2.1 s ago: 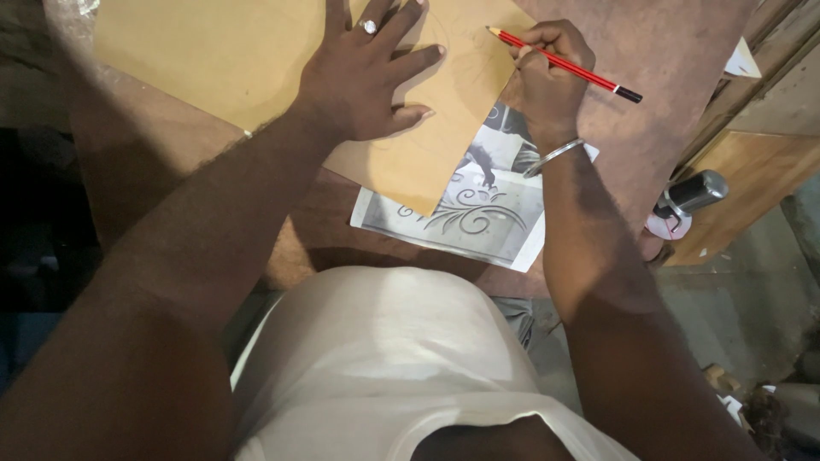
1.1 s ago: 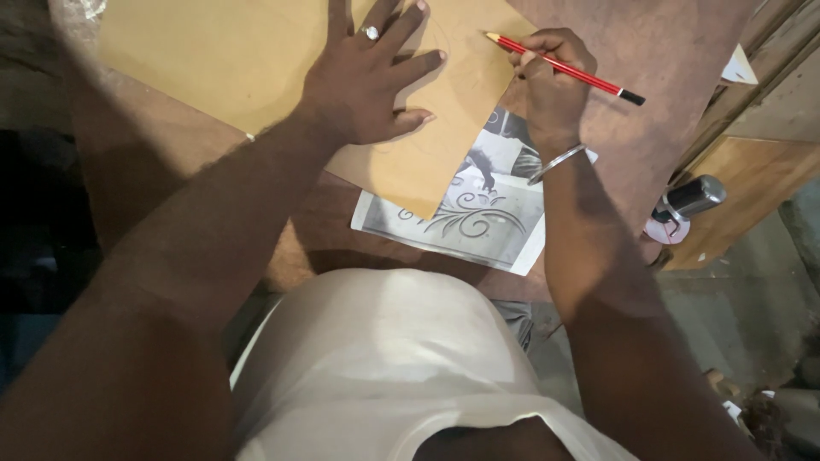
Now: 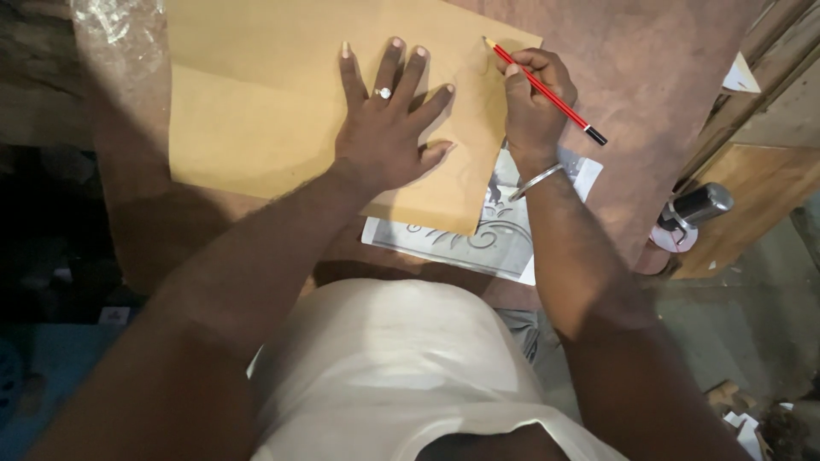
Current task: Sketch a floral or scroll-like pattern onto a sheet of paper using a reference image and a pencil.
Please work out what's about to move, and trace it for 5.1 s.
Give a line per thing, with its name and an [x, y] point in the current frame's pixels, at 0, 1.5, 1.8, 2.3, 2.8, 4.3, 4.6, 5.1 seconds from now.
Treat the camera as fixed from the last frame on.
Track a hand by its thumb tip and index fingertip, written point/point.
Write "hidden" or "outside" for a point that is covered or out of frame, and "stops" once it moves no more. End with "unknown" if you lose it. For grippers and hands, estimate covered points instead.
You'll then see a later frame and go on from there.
red pencil: [546, 91] [539, 91] stops
right hand: [514, 67]/[516, 58] [509, 65]/[512, 56] [503, 62]/[505, 55] [504, 67]/[504, 59] [499, 70]/[500, 63] [491, 72]/[495, 66] [498, 69]/[497, 62] [506, 66]/[508, 59]

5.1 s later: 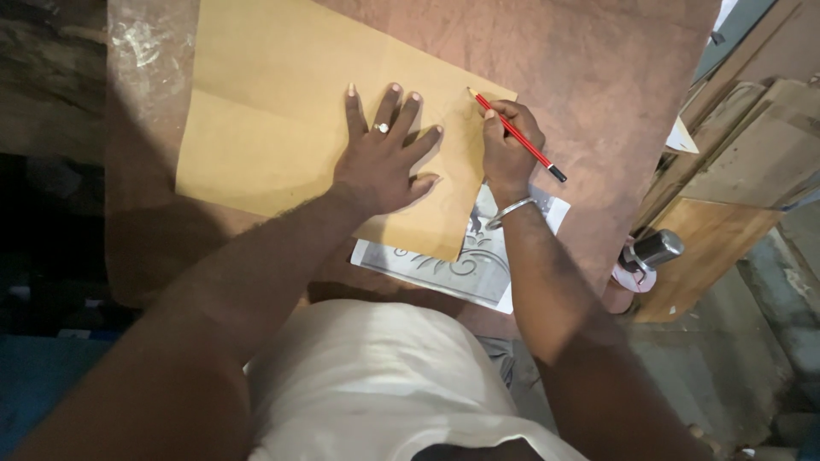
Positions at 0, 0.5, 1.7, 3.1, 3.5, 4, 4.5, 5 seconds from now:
red pencil: [516, 134] [512, 132] [509, 136] [517, 214] [426, 286] hidden hidden hidden
right hand: [491, 113]/[492, 107] [483, 114]/[483, 109] [478, 120]/[479, 115] [486, 241]/[489, 240] [444, 295]/[447, 287] [423, 301]/[418, 283] [413, 307]/[418, 306] [409, 305]/[422, 304]

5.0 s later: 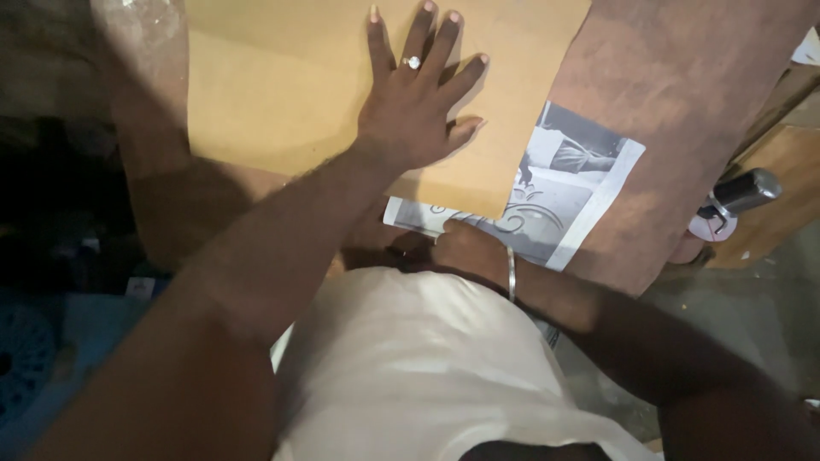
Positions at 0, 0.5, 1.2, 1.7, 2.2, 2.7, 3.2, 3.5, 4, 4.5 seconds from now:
small white eraser: hidden hidden [444, 265] [508, 179] [548, 25] [538, 28] [528, 30] [532, 31] [528, 38] [555, 29]
right hand: [444, 268]/[458, 268] [457, 271]/[447, 258] [462, 288]/[449, 259] [511, 192]/[520, 176] [538, 39]/[558, 11] [530, 36]/[548, 12] [517, 38]/[533, 18] [521, 39]/[539, 21] [522, 46]/[538, 29] [546, 38]/[571, 25]

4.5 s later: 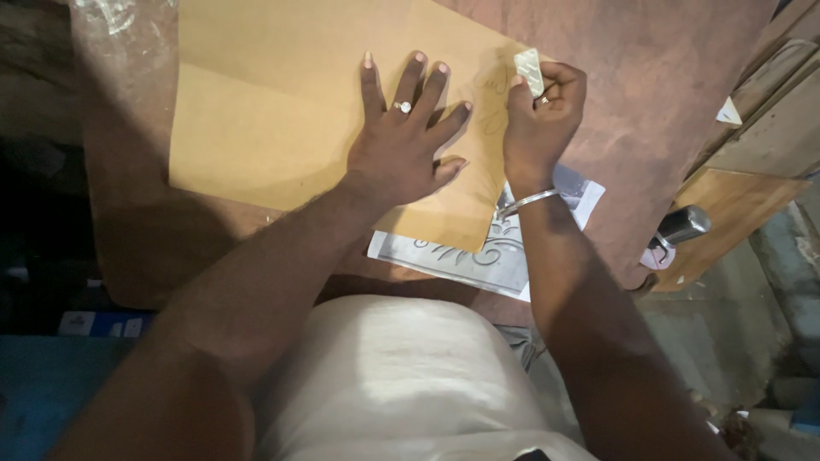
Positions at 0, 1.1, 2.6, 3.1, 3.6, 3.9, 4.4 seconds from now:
small white eraser: [528, 72] [521, 72] [496, 87] [498, 85] [472, 206] [413, 283] [380, 282]
right hand: [520, 80]/[542, 69] [514, 81]/[532, 56] [489, 92]/[497, 73] [493, 89]/[503, 70] [470, 218]/[475, 195] [421, 292]/[411, 272] [456, 299]/[450, 292]

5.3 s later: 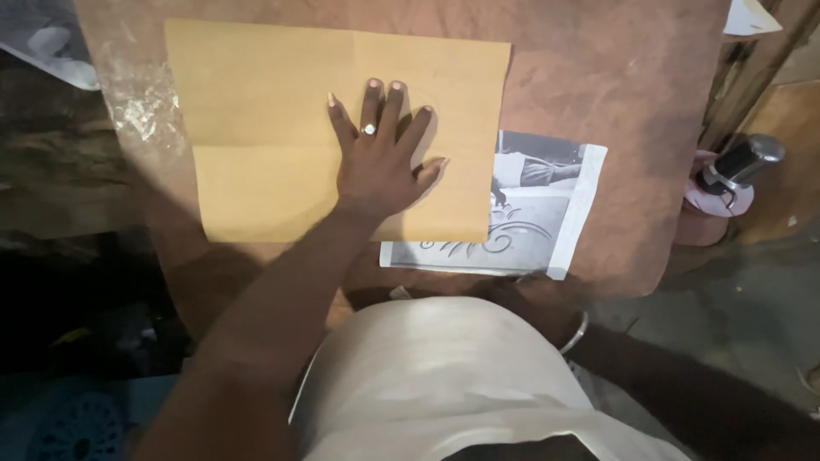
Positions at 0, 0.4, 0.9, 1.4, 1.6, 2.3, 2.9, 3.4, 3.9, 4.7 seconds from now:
red pencil: hidden hidden [542, 285] [651, 235] [605, 222] [567, 228] [523, 243] [508, 207] [490, 201] [464, 182]
large tan paper sheet: [343, 138] [343, 138] [343, 138] [362, 86] [364, 92] [435, 24] [432, 14] [398, 14] [391, 23] [390, 15]
printed floral reference sheet: [500, 207] [500, 207] [500, 207] [500, 207] [500, 207] [466, 218] [447, 206] [480, 175] [476, 170] [448, 151]
left hand: [439, 163]/[423, 109] [441, 163]/[426, 110] [442, 170]/[437, 117] [426, 148]/[444, 114] [437, 184]/[442, 137] [399, 152]/[444, 105] [400, 90]/[422, 10] [359, 130]/[389, 15] [353, 100]/[353, 73] [342, 81]/[365, 68]
right hand: [489, 297]/[483, 281] [516, 321]/[508, 306] [558, 314]/[557, 295] [600, 234]/[607, 230] [591, 206]/[596, 192] [549, 250]/[552, 209] [501, 264]/[505, 218] [486, 227]/[499, 184] [468, 216]/[488, 174] [443, 198]/[467, 154]

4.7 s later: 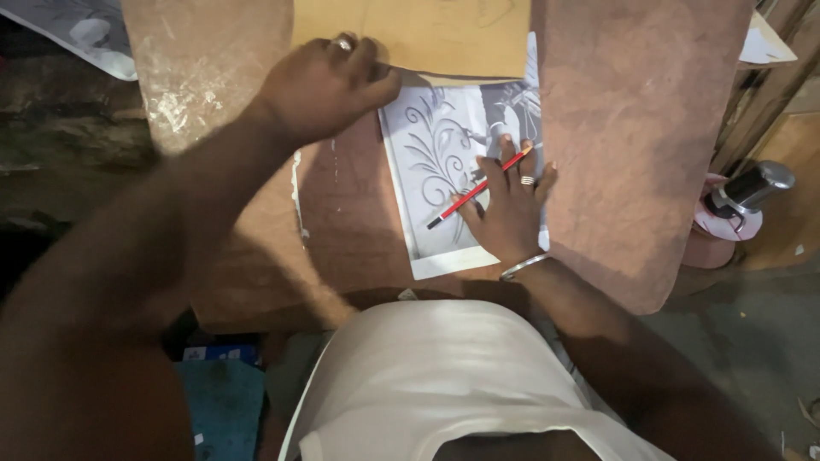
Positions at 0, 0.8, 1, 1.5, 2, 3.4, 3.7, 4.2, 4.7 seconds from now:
red pencil: [479, 188] [531, 191] [546, 161] [609, 126] [629, 221] [622, 251] [623, 231] [625, 230] [616, 248]
large tan paper sheet: [413, 26] [454, 69] [446, 74] [496, 79] [540, 100] [571, 105] [571, 99] [558, 90] [530, 118]
printed floral reference sheet: [464, 156] [426, 174] [426, 174] [426, 174] [426, 174] [412, 155] [413, 128] [407, 100] [393, 106]
left hand: [364, 87]/[387, 75] [412, 162]/[428, 133] [414, 169]/[429, 143] [427, 160]/[418, 113] [418, 165]/[424, 129] [469, 261]/[465, 197] [468, 232]/[469, 163] [467, 226]/[469, 170] [467, 219]/[473, 176]
right hand: [457, 203]/[482, 161] [508, 176]/[530, 157] [528, 150]/[546, 120] [586, 117]/[605, 103] [641, 192]/[635, 194] [606, 236]/[622, 231] [608, 216]/[622, 205] [604, 219]/[620, 208] [595, 238]/[609, 228]

